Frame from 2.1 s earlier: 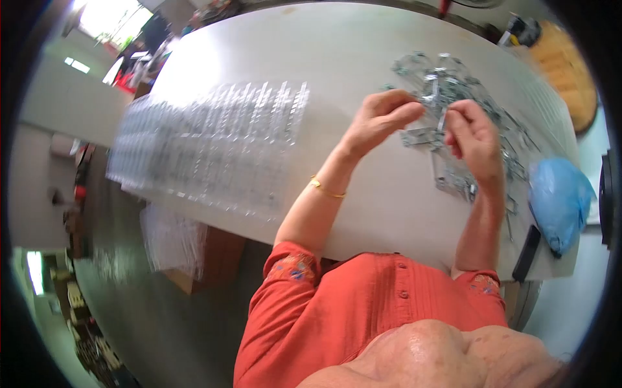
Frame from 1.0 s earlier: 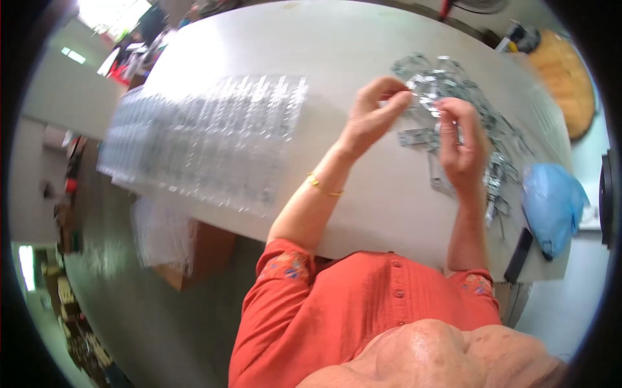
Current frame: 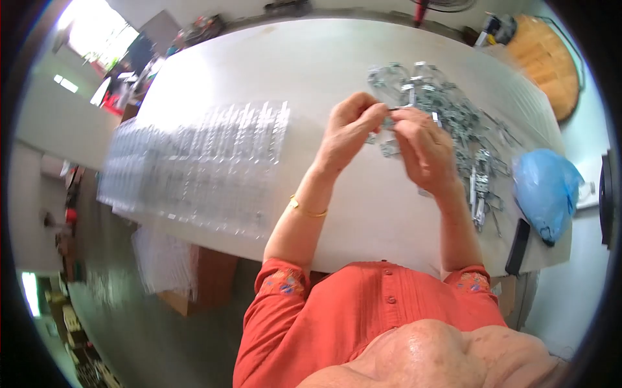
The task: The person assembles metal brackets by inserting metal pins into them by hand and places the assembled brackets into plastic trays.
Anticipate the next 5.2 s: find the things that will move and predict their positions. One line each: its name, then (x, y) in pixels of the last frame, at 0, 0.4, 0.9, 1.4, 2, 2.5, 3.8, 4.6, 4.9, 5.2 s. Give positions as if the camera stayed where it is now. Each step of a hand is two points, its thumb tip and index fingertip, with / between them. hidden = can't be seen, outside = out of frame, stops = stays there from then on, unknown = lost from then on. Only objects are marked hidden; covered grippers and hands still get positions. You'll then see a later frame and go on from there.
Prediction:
metal bracket: (387, 120) (354, 85) (168, 162) (148, 185) (174, 183) (175, 181) hidden hidden hidden hidden
thin metal pin: (394, 109) (361, 149) (326, 192) (300, 224) (300, 216) (299, 217) (303, 219) (326, 241) stops
left hand: (382, 108)/(384, 116) (349, 107)/(343, 111) (170, 176)/(168, 181) (149, 199)/(147, 203) (172, 197)/(169, 199) (177, 197)/(173, 199) (196, 166)/(192, 168) (384, 126)/(378, 126) (394, 128)/(380, 136) (391, 128)/(382, 136)
right hand: (402, 131)/(402, 126) (408, 129)/(405, 123) (374, 152)/(369, 148) (307, 222)/(304, 221) (307, 217)/(305, 215) (307, 217)/(305, 215) (314, 222)/(313, 219) (335, 243)/(336, 239) stops

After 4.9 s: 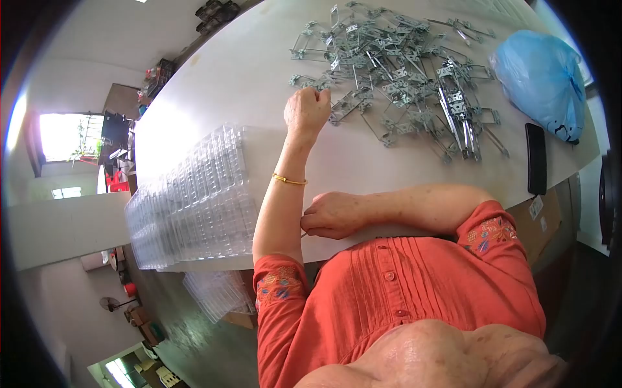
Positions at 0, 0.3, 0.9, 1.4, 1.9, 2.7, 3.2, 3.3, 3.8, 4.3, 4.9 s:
metal bracket: (345, 107) (345, 105) (307, 111) (294, 121) (285, 123) stops
thin metal pin: (303, 235) (303, 234) (302, 233) (299, 230) (294, 214) (306, 254) (352, 244) (323, 253) (301, 251) (296, 250) (314, 250)
left hand: (325, 94)/(318, 108) (325, 94)/(322, 106) (295, 95)/(302, 99) (291, 113)/(301, 114) (272, 114)/(292, 114) (284, 116)/(292, 116) stops
right hand: (312, 234)/(311, 229) (312, 234)/(310, 229) (311, 232)/(311, 228) (311, 232)/(307, 226) (302, 215)/(302, 215) (312, 272)/(278, 274) (352, 267)/(300, 276) (328, 271)/(287, 279) (305, 262)/(277, 278) (300, 270)/(270, 272) (310, 271)/(287, 274)

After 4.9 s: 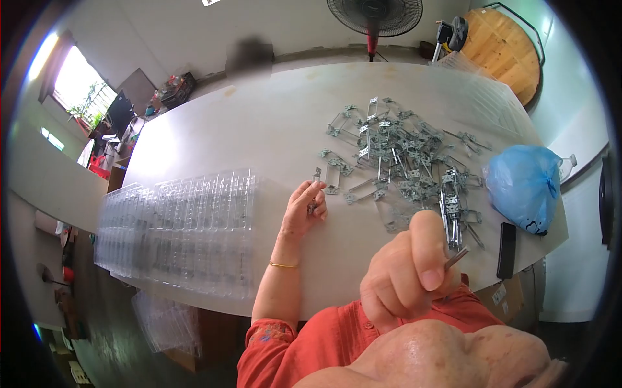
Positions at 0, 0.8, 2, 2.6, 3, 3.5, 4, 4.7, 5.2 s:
metal bracket: (314, 189) (301, 188) (321, 175) (319, 174) (322, 189) (306, 173) (315, 167) (326, 181) (324, 185)
thin metal pin: (456, 258) (366, 171) (335, 161) (327, 163) (325, 160) (323, 156) (329, 159) (325, 162) (321, 160)
left hand: (314, 181)/(323, 186) (290, 178)/(312, 179) (312, 164)/(328, 170) (334, 181)/(332, 180) (341, 188)/(339, 187) (297, 162)/(318, 168) (309, 167)/(323, 171) (322, 185)/(329, 184) (324, 178)/(331, 181)
right hand: (445, 273)/(434, 276) (370, 187)/(368, 177) (348, 166)/(351, 163) (335, 170)/(336, 165) (342, 155)/(345, 155) (335, 161)/(336, 160) (338, 159)/(337, 156) (332, 159)/(330, 171) (343, 139)/(344, 147)

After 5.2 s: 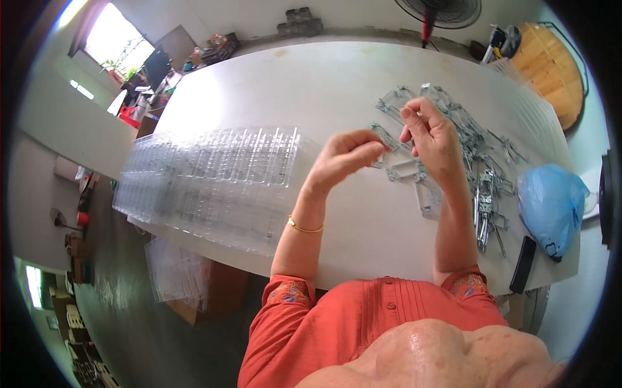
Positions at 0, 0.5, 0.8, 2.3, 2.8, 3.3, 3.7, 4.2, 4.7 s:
metal bracket: (379, 152) (364, 128) (372, 129) (363, 124) (369, 128) (368, 118) (373, 122) (369, 134) (364, 122)
thin metal pin: (381, 126) (377, 123) (380, 127) (397, 102) (388, 112) (390, 109) (388, 113) (384, 121) (399, 103)
left hand: (382, 144)/(385, 150) (360, 122)/(373, 132) (373, 131)/(376, 136) (370, 136)/(364, 101) (342, 116)/(364, 130) (352, 119)/(362, 132) (363, 131)/(372, 136) (376, 138)/(372, 144) (356, 117)/(363, 140)
right hand: (405, 111)/(405, 119) (388, 128)/(382, 126) (386, 130)/(386, 135) (400, 108)/(397, 113) (394, 121)/(396, 119) (397, 118)/(402, 119) (397, 121)/(400, 117) (391, 127)/(387, 127) (404, 112)/(401, 110)

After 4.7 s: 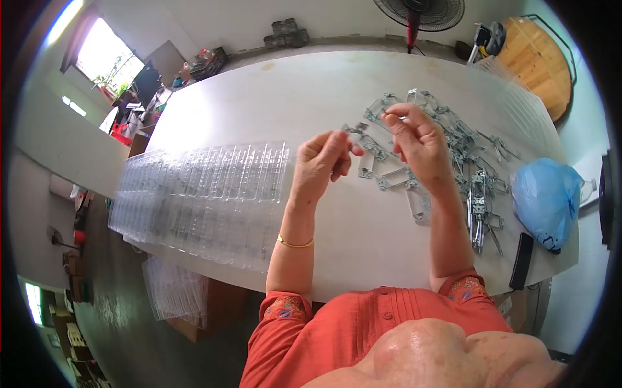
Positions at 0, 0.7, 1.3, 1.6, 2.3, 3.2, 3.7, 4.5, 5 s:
metal bracket: (350, 135) (355, 138) (366, 161) (346, 134) (349, 134) (352, 135) (359, 147) (338, 140) (335, 126)
thin metal pin: (384, 113) (366, 126) (378, 128) (385, 113) (362, 130) (368, 138) (377, 128) (351, 135) (349, 138)
left hand: (341, 131)/(350, 153) (352, 137)/(358, 157) (368, 162)/(366, 174) (335, 128)/(336, 159) (334, 125)/(338, 157) (347, 138)/(355, 146) (361, 150)/(363, 147) (352, 140)/(348, 141) (339, 143)/(335, 146)
right hand: (389, 123)/(387, 121) (377, 132)/(371, 133) (379, 132)/(383, 142) (390, 124)/(389, 125) (374, 139)/(374, 139) (380, 144)/(380, 154) (381, 128)/(378, 129) (358, 143)/(360, 139) (357, 146)/(357, 138)

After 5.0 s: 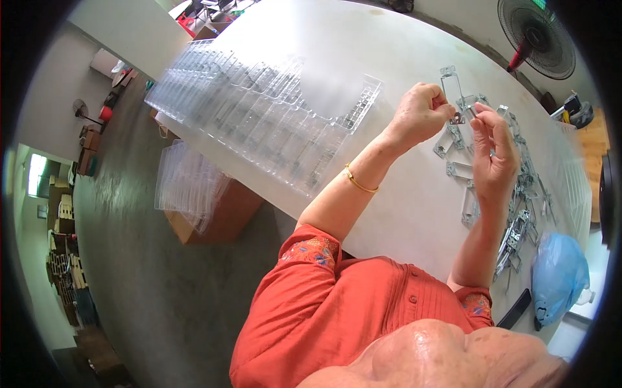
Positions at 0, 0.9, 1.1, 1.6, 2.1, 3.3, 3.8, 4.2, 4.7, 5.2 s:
metal bracket: (452, 94) (270, 63) (270, 66) hidden hidden hidden hidden hidden hidden hidden
thin metal pin: (472, 112) (335, 198) (328, 204) (329, 201) (340, 187) (384, 173) (388, 168) (400, 165) hidden hidden
left hand: (450, 110)/(442, 111) (262, 76)/(256, 76) (261, 79)/(256, 78) (267, 81)/(262, 79) (331, 110)/(317, 109) (389, 227)/(391, 219) (391, 226)/(393, 220) (425, 241)/(417, 243) (458, 130)/(458, 124) (460, 131)/(457, 128)
right hand: (476, 122)/(479, 115) (349, 199)/(351, 197) (340, 207)/(347, 206) (340, 203)/(344, 202) (346, 190)/(347, 189) (385, 180)/(382, 178) (388, 177)/(385, 175) (396, 176)/(392, 175) (378, 185)/(375, 177) (388, 182)/(383, 172)

